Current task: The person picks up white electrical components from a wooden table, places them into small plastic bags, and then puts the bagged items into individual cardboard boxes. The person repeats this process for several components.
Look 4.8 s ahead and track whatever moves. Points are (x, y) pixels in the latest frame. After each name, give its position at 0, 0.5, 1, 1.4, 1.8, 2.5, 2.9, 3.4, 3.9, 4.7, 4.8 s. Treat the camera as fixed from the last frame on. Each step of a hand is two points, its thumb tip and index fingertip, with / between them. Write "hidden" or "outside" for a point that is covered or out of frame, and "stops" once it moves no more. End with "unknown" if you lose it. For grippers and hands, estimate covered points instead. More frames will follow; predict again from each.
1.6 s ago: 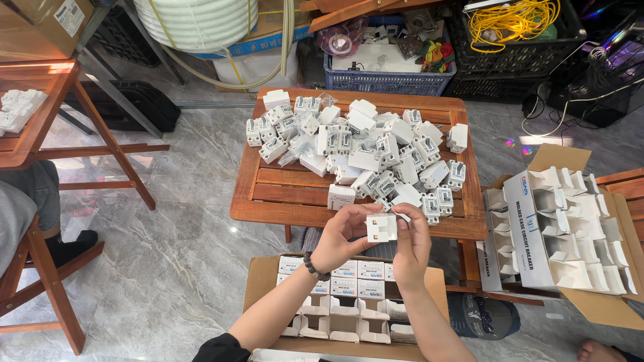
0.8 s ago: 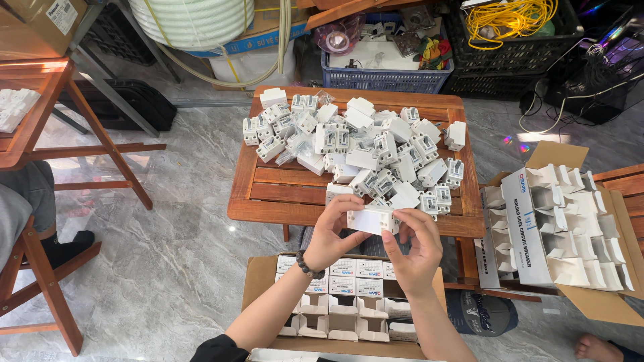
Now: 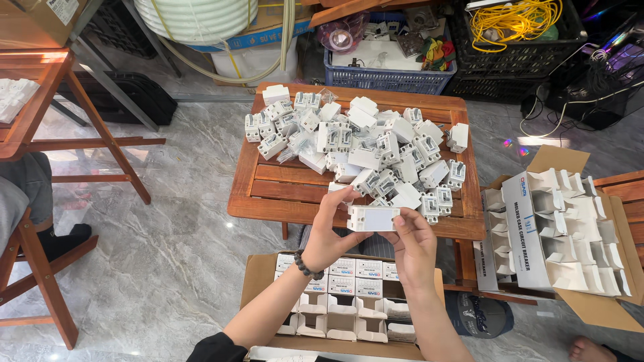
left hand: (369, 229)/(353, 189) (372, 233)/(360, 209) (371, 235)/(362, 211) (368, 232)/(359, 201) (364, 225)/(356, 195) (358, 226)/(360, 202) (366, 231)/(358, 197) (371, 239)/(367, 203) (367, 235)/(360, 204) (357, 225)/(343, 188) (355, 223)/(344, 189)
right hand: (400, 219)/(398, 210) (390, 217)/(380, 211) (406, 220)/(391, 211) (389, 222)/(387, 208) (403, 215)/(393, 198) (408, 224)/(398, 209) (407, 215)/(380, 227) (393, 215)/(368, 238) (394, 233)/(389, 212) (391, 218)/(372, 218) (391, 216)/(367, 217)

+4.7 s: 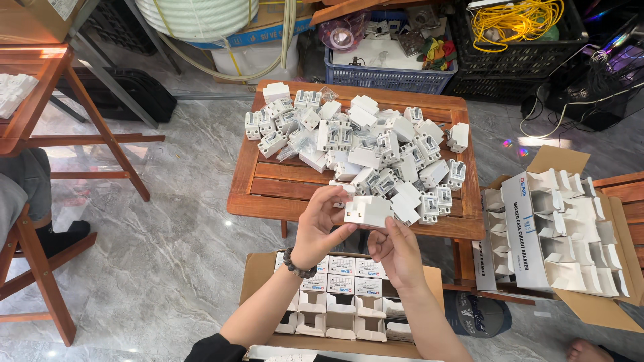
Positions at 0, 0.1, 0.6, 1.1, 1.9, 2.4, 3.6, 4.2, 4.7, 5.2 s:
white circuit breaker: (368, 211) (368, 210) (365, 212) (365, 218) (328, 183) (341, 179) (330, 184) (333, 193) (333, 195) hidden
small white cardboard box: (342, 187) (342, 187) (342, 187) (342, 187) (338, 200) (340, 202) (338, 199) (338, 200) (337, 197) (335, 196)
left hand: (357, 225)/(343, 188) (355, 223)/(344, 189) (358, 226)/(355, 187) (356, 228)/(360, 226) (314, 192)/(321, 173) (337, 182)/(330, 169) (337, 195)/(324, 172) (333, 203)/(333, 183) (314, 158)/(314, 150) (305, 144)/(303, 145)
right hand: (391, 219)/(372, 218) (391, 217)/(367, 217) (387, 218)/(360, 218) (378, 220)/(347, 233) (341, 207)/(342, 201) (343, 210)/(343, 208) (342, 207)/(344, 203) (350, 209)/(344, 203) (348, 207)/(345, 203) (351, 210)/(377, 179)

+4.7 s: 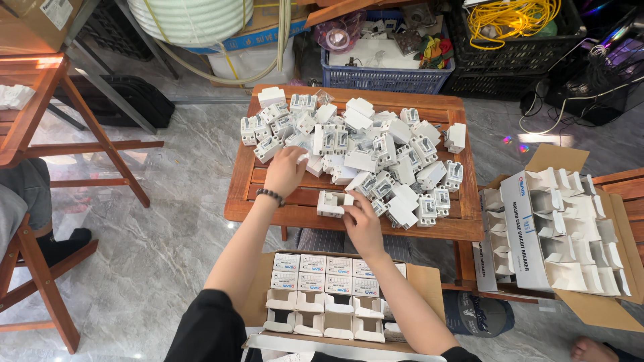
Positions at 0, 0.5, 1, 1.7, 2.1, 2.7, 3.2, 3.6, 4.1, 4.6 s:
small clear plastic bag of screws: (300, 151) (296, 145) (339, 176) (360, 209) (354, 216) (353, 216) (353, 212) (363, 213) stops
left hand: (310, 163)/(310, 155) (301, 149)/(299, 151) (324, 162)/(327, 166) (353, 199)/(352, 193) (356, 205)/(354, 201) (356, 204)/(357, 201) (349, 200)/(352, 191) (352, 228)/(365, 216) (355, 220)/(363, 213) (355, 215)/(354, 209)
right hand: (346, 212)/(342, 208) (349, 215)/(374, 184) (352, 208)/(355, 192) (355, 210)/(364, 194) (365, 209)/(356, 196) (367, 209)/(355, 202) (362, 210)/(360, 206) (371, 206)/(372, 206) (372, 206)/(366, 205) (367, 208)/(362, 203)

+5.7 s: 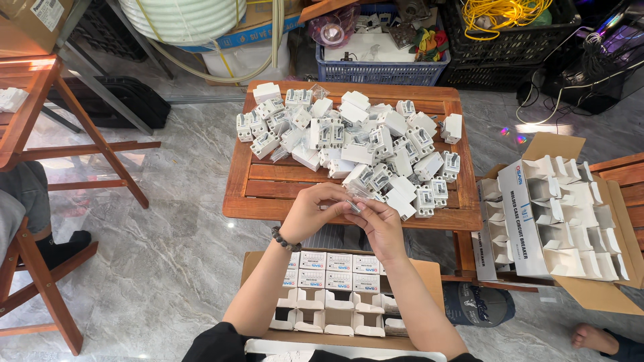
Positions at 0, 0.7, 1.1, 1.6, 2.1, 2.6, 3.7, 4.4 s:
small white cardboard box: (324, 194) (324, 194) (324, 194) (324, 194) (333, 201) (339, 204) (330, 199) (328, 199)
small clear plastic bag of screws: (354, 206) (356, 205) (354, 205) (319, 175) (334, 195) hidden hidden hidden
left hand: (349, 205)/(352, 201) (346, 208)/(353, 202) (347, 205)/(351, 202) (319, 177)/(317, 165) (327, 192)/(329, 190) (336, 204)/(338, 198) (325, 191)/(329, 185) (326, 187)/(328, 184)
right hand: (360, 204)/(356, 200) (366, 202)/(361, 197) (363, 204)/(356, 195) (332, 219)/(345, 184) (332, 228)/(330, 203) (336, 229)/(335, 212) (335, 217)/(343, 187) (334, 216)/(335, 192)

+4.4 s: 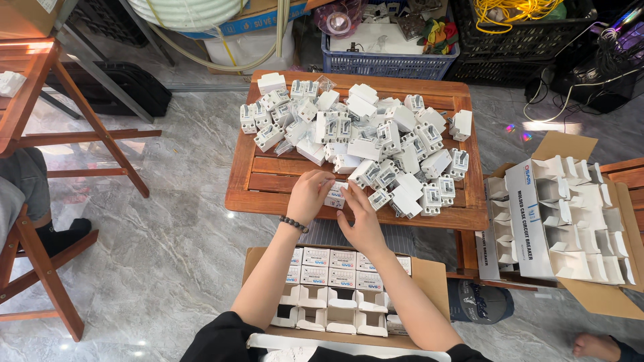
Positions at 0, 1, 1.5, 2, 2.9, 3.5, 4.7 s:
small white cardboard box: (336, 195) (344, 202) (344, 202) (343, 202) (345, 203) (346, 202) (347, 212)
left hand: (332, 181)/(335, 179) (339, 196)/(343, 191) (338, 191)/(336, 186) (337, 192)/(335, 190) (336, 193)/(337, 190) (338, 193)/(339, 190) (340, 205)/(343, 201)
right hand: (340, 212)/(341, 187) (350, 197)/(355, 186) (352, 190)/(355, 184) (354, 193)/(355, 186) (351, 196)/(354, 187) (352, 193)/(353, 186) (353, 206)/(355, 199)

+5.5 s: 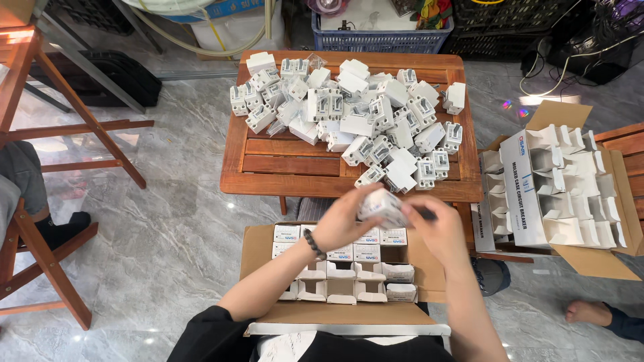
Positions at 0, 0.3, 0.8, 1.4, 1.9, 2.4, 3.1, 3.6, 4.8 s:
small white cardboard box: (381, 209) (394, 243) (401, 248) (394, 252) stops
small white cardboard box: (369, 271) (369, 271) (371, 272) (372, 274) (367, 233) (343, 197) (312, 167) (333, 160) (334, 156)
left hand: (380, 219)/(379, 189) (391, 246)/(400, 219) (391, 255)/(405, 246) (370, 287)/(366, 271) (370, 236)/(374, 221) (336, 217)/(345, 188) (327, 185)/(317, 156) (338, 186)/(330, 154) (344, 174)/(344, 162)
right hand: (403, 209)/(403, 205) (410, 254)/(411, 247) (403, 268)/(407, 273) (396, 281)/(399, 263) (374, 253)/(378, 224) (342, 209)/(345, 197) (355, 195)/(362, 174) (348, 222)/(348, 209) (369, 187)/(363, 166)

